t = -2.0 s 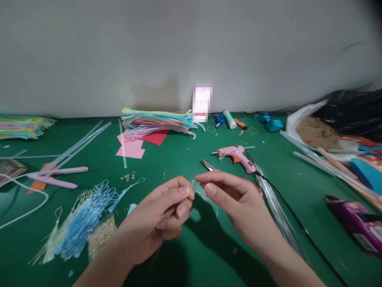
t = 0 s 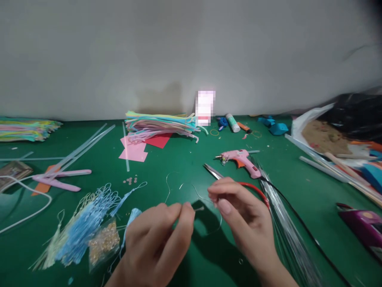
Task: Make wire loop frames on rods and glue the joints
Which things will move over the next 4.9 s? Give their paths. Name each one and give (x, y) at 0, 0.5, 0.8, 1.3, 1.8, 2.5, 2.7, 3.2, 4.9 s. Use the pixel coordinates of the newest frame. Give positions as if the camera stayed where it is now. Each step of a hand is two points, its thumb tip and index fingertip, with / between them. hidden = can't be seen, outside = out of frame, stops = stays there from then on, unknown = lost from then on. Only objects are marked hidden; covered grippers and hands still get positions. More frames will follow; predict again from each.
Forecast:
bunch of thin silver wires: (158, 222) (158, 217) (158, 214) (158, 210) (158, 210) (160, 214) (161, 213) (161, 216) (211, 228)
right hand: (219, 200)/(211, 192) (206, 224)/(206, 204) (206, 227)/(206, 207) (197, 205)/(196, 191) (192, 202)/(194, 201) (197, 201)/(199, 202) (197, 205)/(198, 204) (197, 206)/(199, 205) (222, 213)/(220, 213)

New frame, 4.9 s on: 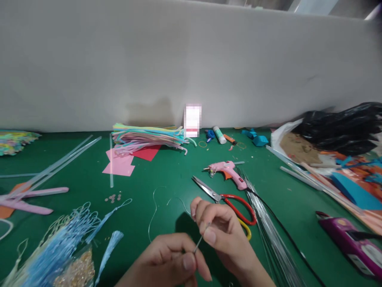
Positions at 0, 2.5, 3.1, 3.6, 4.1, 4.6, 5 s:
bunch of thin silver wires: (193, 254) (190, 216) (185, 229) (185, 209) (187, 214) (184, 213) (184, 209)
right hand: (204, 235)/(203, 235) (241, 182)/(238, 181) (229, 179)/(230, 181) (233, 177)/(234, 179) (231, 181)/(230, 183) (231, 182)/(231, 184) (233, 180)/(234, 181)

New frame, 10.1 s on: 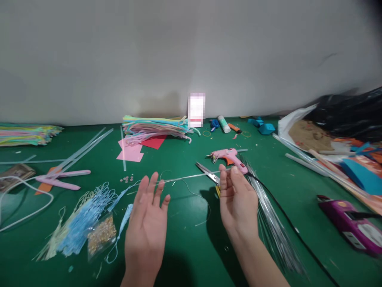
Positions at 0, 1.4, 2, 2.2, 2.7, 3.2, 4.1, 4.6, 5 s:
bunch of thin silver wires: (180, 179) (187, 199) (192, 223) (190, 220) (187, 218) (186, 221) (180, 226) stops
left hand: (142, 190)/(145, 178) (155, 216)/(155, 225) (162, 259)/(154, 275) (165, 257)/(158, 277) (175, 220)/(183, 224) (195, 203)/(199, 209) (189, 207)/(189, 214) stops
right hand: (230, 167)/(232, 169) (227, 166)/(225, 167) (231, 168)/(229, 168) (226, 167)/(224, 167) (213, 171)/(210, 172) (196, 184)/(196, 188) (188, 199)/(186, 181) (189, 200)/(189, 193) (189, 199)/(189, 192)

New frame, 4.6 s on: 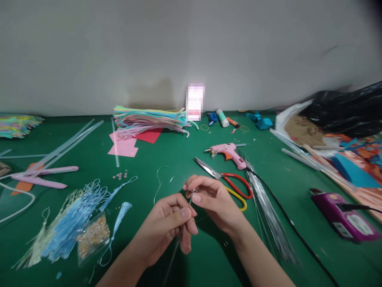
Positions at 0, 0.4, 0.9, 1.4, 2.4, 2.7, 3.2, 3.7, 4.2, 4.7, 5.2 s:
bunch of thin silver wires: (181, 229) (180, 229) (178, 229) (180, 223) (184, 224) (183, 224) (192, 224) (185, 225) (182, 224) (181, 216) (180, 216)
left hand: (191, 209)/(192, 216) (191, 207)/(191, 215) (194, 203)/(190, 208) (197, 202)/(191, 206) (197, 201)/(193, 209) (196, 202)/(194, 209) (205, 212)/(209, 224) (198, 204)/(207, 223) (192, 199)/(201, 218) (190, 195)/(194, 200) (188, 206)/(186, 207)
right hand: (191, 199)/(191, 192) (191, 198)/(191, 190) (193, 192)/(191, 187) (192, 183)/(190, 187) (194, 179)/(185, 187) (195, 180)/(184, 183) (200, 180)/(209, 193) (201, 174)/(204, 189) (195, 175)/(188, 175) (203, 169)/(200, 170) (203, 168)/(201, 169)

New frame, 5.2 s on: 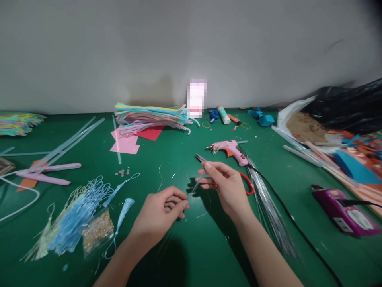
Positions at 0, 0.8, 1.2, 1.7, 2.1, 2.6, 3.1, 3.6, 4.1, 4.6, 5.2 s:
bunch of thin silver wires: (182, 211) (187, 212) (182, 205) (184, 186) (188, 180) (187, 181) (187, 174) (187, 176) (187, 179) (186, 196) (179, 178)
left hand: (190, 202)/(188, 203) (197, 214)/(197, 194) (185, 193)/(187, 199) (174, 189)/(169, 190) (167, 196)/(167, 190) (162, 198)/(164, 196) (176, 198)/(163, 176) (158, 192)/(156, 181) (151, 189)/(155, 192) (162, 199)/(161, 233) (97, 221)/(156, 185)
right hand: (206, 164)/(203, 165) (209, 162)/(208, 163) (220, 158)/(218, 157) (230, 155)/(230, 155) (235, 154)/(233, 156) (235, 154)/(232, 157) (235, 155)/(233, 157) (231, 156)/(230, 158) (229, 155)/(226, 158) (227, 155)/(225, 156) (224, 157)/(225, 156)

